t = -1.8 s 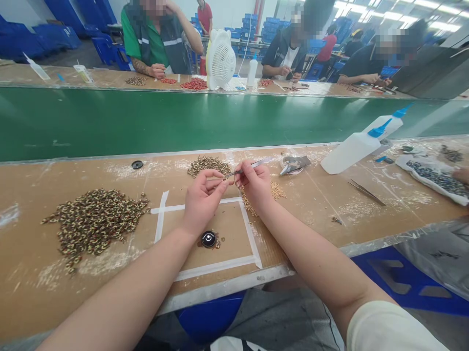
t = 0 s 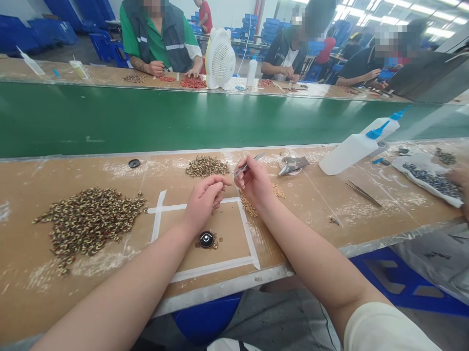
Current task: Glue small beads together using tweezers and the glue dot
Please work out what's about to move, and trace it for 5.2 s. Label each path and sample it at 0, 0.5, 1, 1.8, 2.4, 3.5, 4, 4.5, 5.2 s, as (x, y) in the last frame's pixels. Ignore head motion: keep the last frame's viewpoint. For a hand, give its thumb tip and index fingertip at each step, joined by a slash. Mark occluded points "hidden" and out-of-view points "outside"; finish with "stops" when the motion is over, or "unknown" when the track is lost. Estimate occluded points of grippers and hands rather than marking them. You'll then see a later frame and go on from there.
metal tweezers: (246, 165) (248, 164) (234, 181) (228, 185) (249, 168) stops
small brown and gold bead piece: hidden hidden hidden hidden (218, 178) hidden hidden (224, 181) (228, 186)
left hand: (223, 182)/(230, 186) (218, 170)/(217, 187) (177, 163)/(205, 169) (188, 162)/(210, 172) (217, 170)/(212, 186) (211, 164)/(208, 187) (216, 166)/(212, 184) (225, 177)/(221, 185) (235, 185)/(228, 193)
right hand: (249, 151)/(240, 167) (247, 153)/(239, 167) (216, 185)/(214, 192) (214, 186)/(213, 194) (240, 160)/(232, 171) (249, 155)/(236, 167) (246, 158)/(234, 169) (251, 156)/(237, 169) (245, 158)/(235, 174)

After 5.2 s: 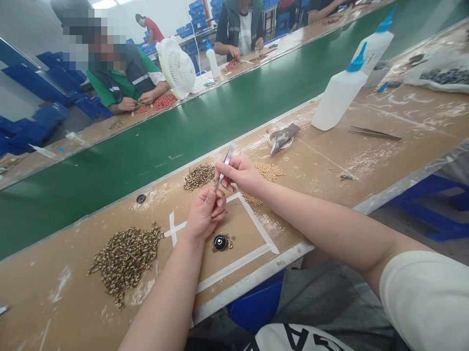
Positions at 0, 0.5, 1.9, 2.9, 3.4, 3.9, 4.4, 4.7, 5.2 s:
metal tweezers: (224, 169) (226, 165) (211, 222) (227, 164) (230, 164) (231, 162) (228, 165) (226, 167) (225, 168)
small brown and gold bead piece: (215, 192) (215, 188) hidden (224, 186) (219, 185) stops
left hand: (217, 190)/(220, 197) (211, 183)/(219, 193) (213, 185)/(218, 179) (226, 188)/(223, 182) (222, 186)/(218, 184) (221, 186)/(218, 183) (217, 183)/(214, 182) (217, 183)/(212, 180) (217, 184)/(216, 182)
right hand: (213, 163)/(217, 178) (217, 157)/(221, 174) (202, 241)/(216, 239) (217, 156)/(226, 172) (226, 142)/(232, 162) (228, 139)/(232, 160) (218, 156)/(223, 170) stops

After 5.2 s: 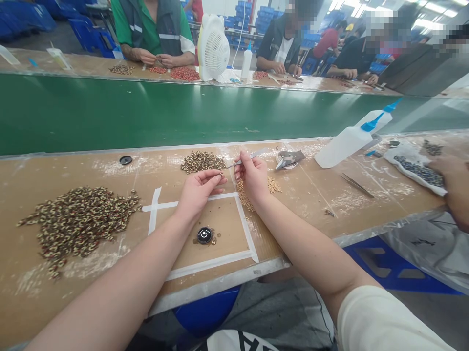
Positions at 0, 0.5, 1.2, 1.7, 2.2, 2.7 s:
left hand: (224, 175)/(221, 173) (219, 172)/(215, 171) stops
right hand: (241, 146)/(236, 162) (236, 150)/(232, 163) (229, 154)/(227, 166) stops

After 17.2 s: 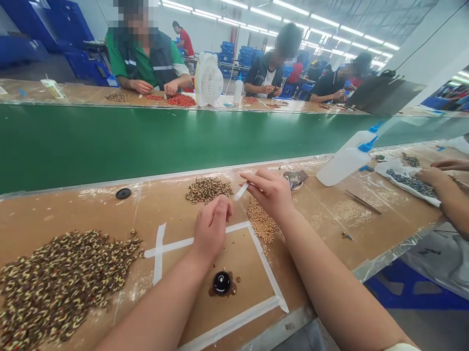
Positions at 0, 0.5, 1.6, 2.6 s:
metal tweezers: (240, 193) (255, 176) (254, 183) (256, 180)
left hand: (224, 195)/(228, 217) (212, 191)/(218, 214) (238, 195)/(240, 209) (239, 194)/(234, 204)
right hand: (244, 180)/(240, 176) (246, 179)/(255, 190) (245, 183)/(243, 194) (246, 178)/(242, 189)

